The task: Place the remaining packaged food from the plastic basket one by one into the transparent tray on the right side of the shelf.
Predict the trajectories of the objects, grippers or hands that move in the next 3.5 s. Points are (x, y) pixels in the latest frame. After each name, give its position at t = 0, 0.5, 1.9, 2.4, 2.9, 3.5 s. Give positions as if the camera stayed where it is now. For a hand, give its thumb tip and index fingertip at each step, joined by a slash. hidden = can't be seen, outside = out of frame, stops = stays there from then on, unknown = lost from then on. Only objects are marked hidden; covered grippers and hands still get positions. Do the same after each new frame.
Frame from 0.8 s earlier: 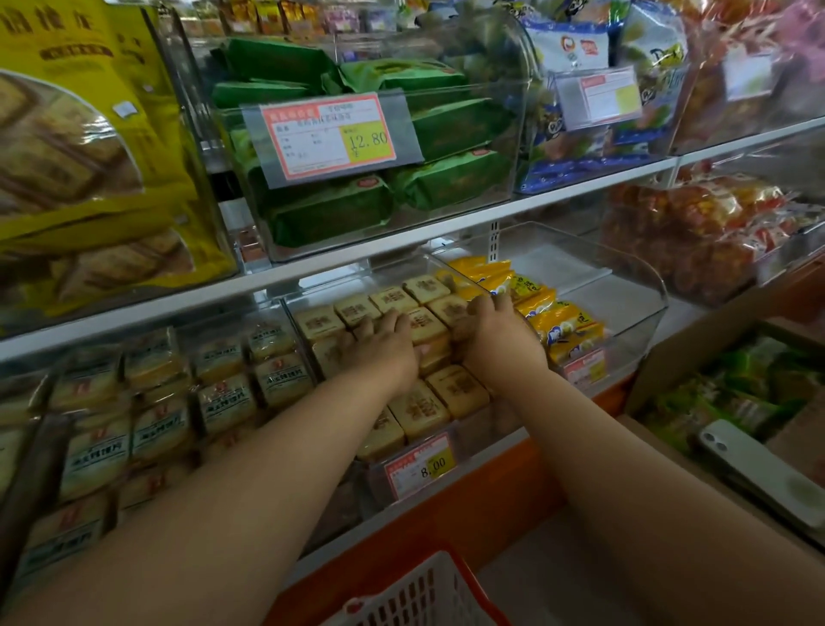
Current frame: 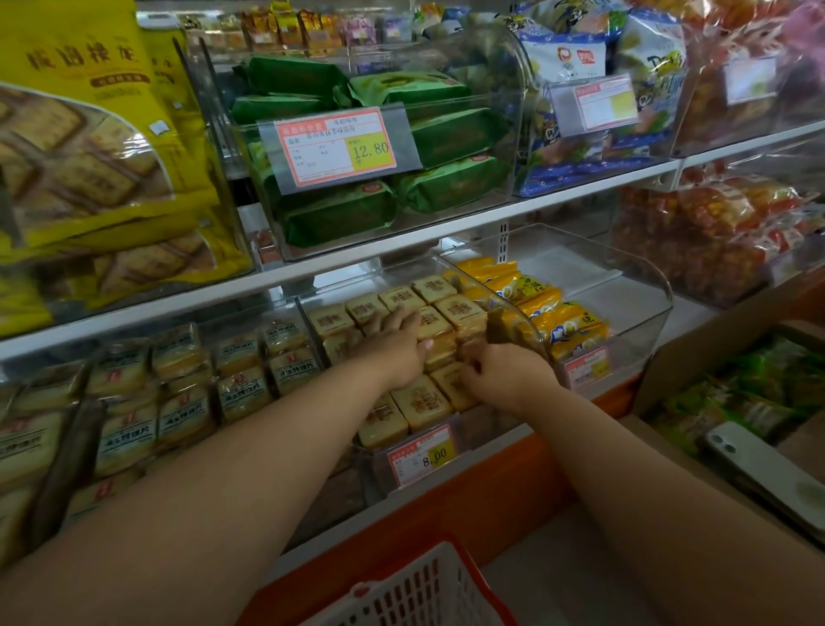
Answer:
left hand: (428, 336)/(417, 305) (307, 358)/(319, 328) (213, 426)/(212, 400) (207, 441)/(216, 408) (176, 453)/(190, 396) outside
right hand: (460, 360)/(469, 371) (411, 344)/(416, 344) (231, 393)/(223, 369) (233, 366)/(237, 358) (216, 386)/(238, 359) outside

